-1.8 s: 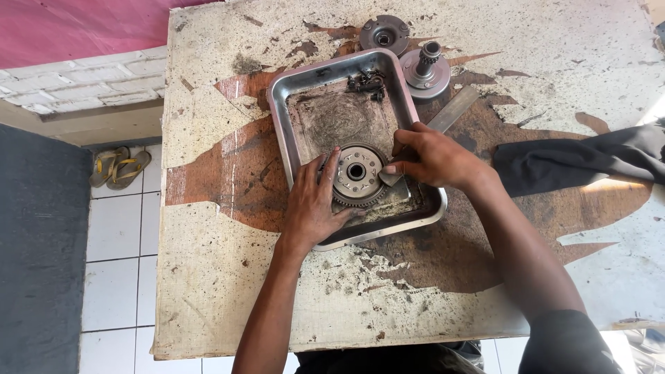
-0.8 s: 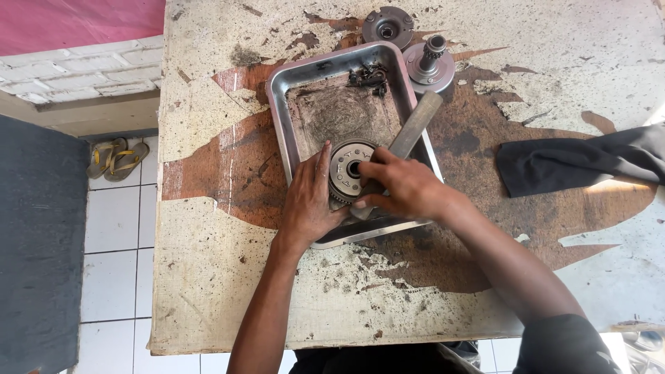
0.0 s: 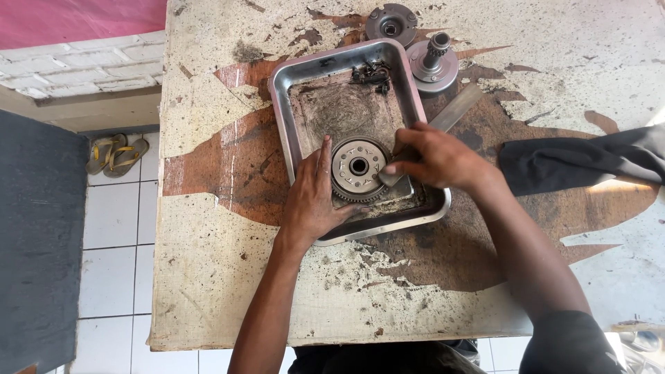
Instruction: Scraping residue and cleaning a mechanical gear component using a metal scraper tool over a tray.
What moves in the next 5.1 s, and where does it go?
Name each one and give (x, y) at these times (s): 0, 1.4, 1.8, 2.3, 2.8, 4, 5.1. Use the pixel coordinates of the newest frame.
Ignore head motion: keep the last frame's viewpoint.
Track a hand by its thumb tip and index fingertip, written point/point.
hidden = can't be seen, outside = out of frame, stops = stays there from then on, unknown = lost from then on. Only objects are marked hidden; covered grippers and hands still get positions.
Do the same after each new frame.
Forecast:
flat metal scraper: (432, 132) (415, 144) (428, 137) (434, 133) (419, 146) (429, 140) (413, 152)
right hand: (391, 167)/(399, 158) (375, 193)/(376, 177) (386, 180)/(391, 168) (394, 169)/(399, 160) (382, 189)/(384, 176) (389, 179)/(393, 169) (378, 195)/(381, 185)

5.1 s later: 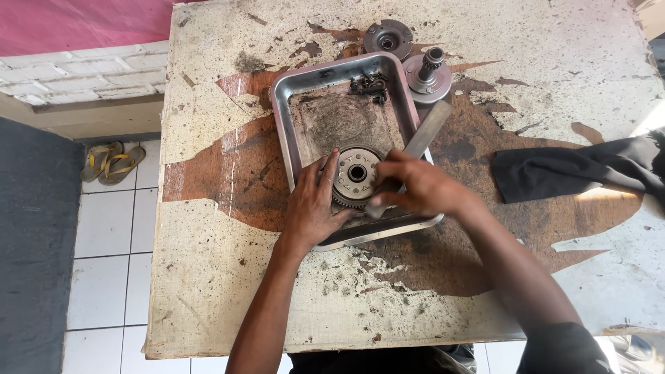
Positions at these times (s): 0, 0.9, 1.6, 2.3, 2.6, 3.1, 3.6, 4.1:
flat metal scraper: (409, 157) (413, 153) (443, 129) (431, 139) (405, 164) (409, 160) (400, 165) (407, 160)
left hand: (351, 210)/(335, 151) (351, 210)/(331, 148) (377, 207)/(342, 141) (361, 214)/(335, 147) (354, 214)/(335, 149) stops
right hand: (375, 199)/(378, 189) (372, 201)/(373, 187) (398, 173)/(404, 153) (388, 176)/(394, 159) (367, 209)/(370, 192) (366, 204)/(372, 189) (364, 208)/(366, 195) (367, 204)/(369, 189)

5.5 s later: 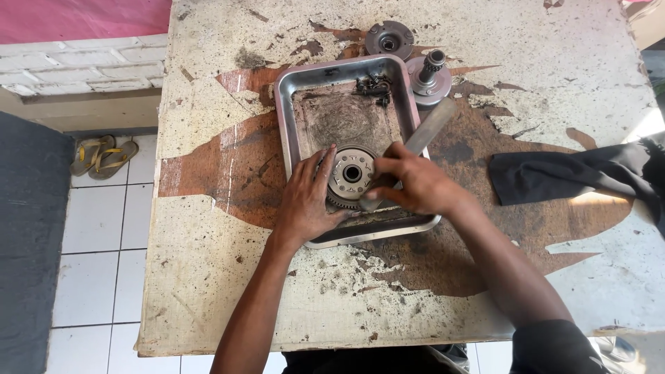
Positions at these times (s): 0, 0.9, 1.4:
flat metal scraper: (409, 152) (461, 119) (430, 131)
right hand: (373, 192)/(376, 182) (416, 163)/(420, 149) (389, 174)/(395, 163)

